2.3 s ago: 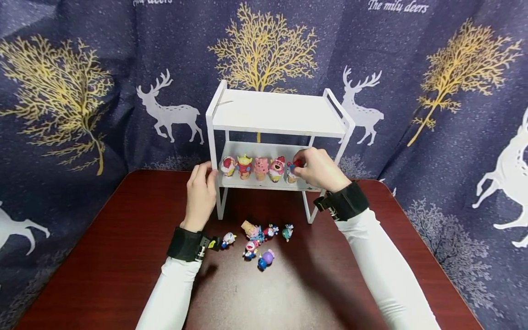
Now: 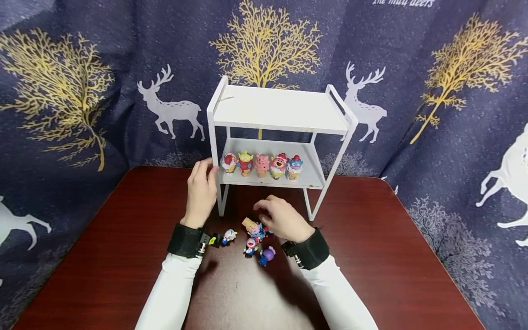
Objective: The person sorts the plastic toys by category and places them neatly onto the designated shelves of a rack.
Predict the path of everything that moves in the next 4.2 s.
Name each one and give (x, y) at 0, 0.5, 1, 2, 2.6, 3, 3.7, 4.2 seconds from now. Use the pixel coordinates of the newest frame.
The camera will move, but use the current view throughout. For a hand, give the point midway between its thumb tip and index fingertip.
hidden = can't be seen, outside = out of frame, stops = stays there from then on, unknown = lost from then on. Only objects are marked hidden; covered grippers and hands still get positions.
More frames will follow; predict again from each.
blue and pink Stitch ice cream cone toy: (253, 228) (253, 228) (252, 227) (251, 223) (251, 221) (259, 214) (287, 203) (302, 197)
right hand: (257, 213) (256, 231) (253, 232) (249, 227) (253, 217) (263, 208) (293, 197) (308, 191)

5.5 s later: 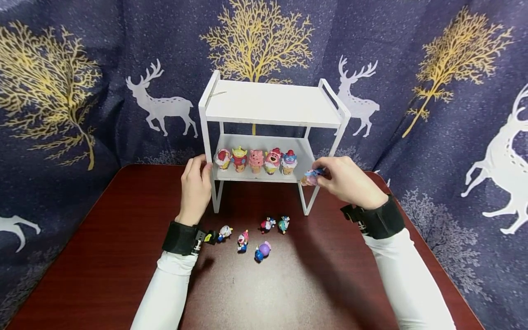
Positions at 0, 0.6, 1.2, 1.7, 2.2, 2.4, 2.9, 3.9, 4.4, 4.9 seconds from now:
blue and pink Stitch ice cream cone toy: (312, 177) (307, 168) stops
right hand: (312, 175) (304, 165) (308, 162) (304, 161) (301, 160) (300, 171) (291, 191) (240, 226) (238, 242) (241, 235)

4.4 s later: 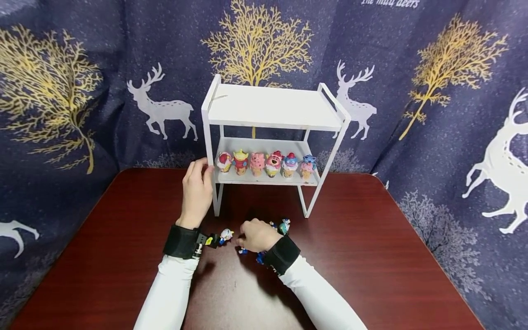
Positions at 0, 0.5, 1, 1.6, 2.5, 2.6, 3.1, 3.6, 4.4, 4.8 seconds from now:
Doraemon figure with pink hat: (243, 247) (246, 241) (254, 222) (263, 169) (226, 96) (223, 99) (224, 101) stops
right hand: (239, 245) (242, 238) (247, 220) (254, 168) (219, 94) (218, 96) (218, 100) (219, 101) (232, 117) (252, 183)

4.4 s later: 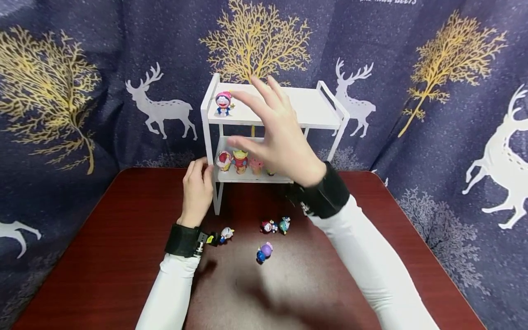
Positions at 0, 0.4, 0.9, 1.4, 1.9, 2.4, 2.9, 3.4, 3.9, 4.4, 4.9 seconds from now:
Doraemon figure with black and red hat: (269, 226) (269, 226) (269, 226) (269, 226) (269, 226) (267, 228) (268, 228) (270, 227) (271, 216) (279, 176) (262, 107)
right hand: (230, 116) (251, 182) (269, 211) (278, 215) (262, 222) (264, 229) (266, 232) (268, 232) (266, 218) (270, 178) (256, 104)

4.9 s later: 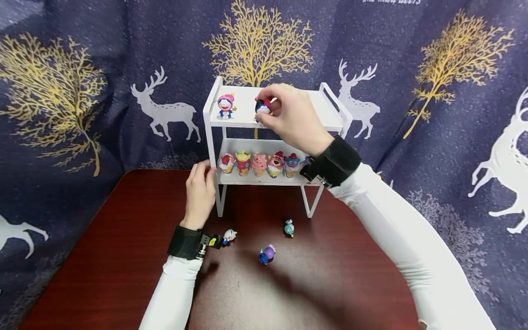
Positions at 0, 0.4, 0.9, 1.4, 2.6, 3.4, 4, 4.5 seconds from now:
Doraemon figure with black and red hat: (263, 109) (250, 104) stops
Doraemon figure with white hat: (229, 237) (229, 237) (229, 237) (229, 237) (229, 237) (226, 240) (229, 239) (239, 218)
right hand: (257, 106) (244, 102) (242, 102) (241, 97) (231, 198) (224, 232) (228, 236) (232, 215)

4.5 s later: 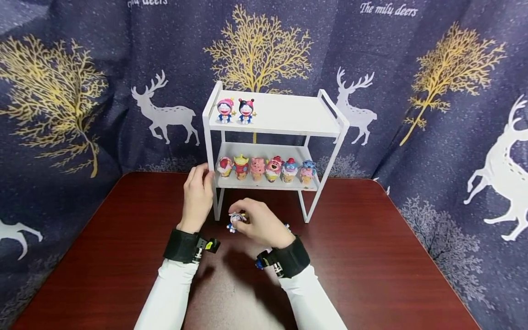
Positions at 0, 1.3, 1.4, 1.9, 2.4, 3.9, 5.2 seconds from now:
Doraemon figure with white hat: (237, 221) (276, 137) (276, 123) (270, 113) stops
right hand: (229, 218) (269, 131) (271, 116) (264, 108) (263, 107) (274, 230) (264, 266)

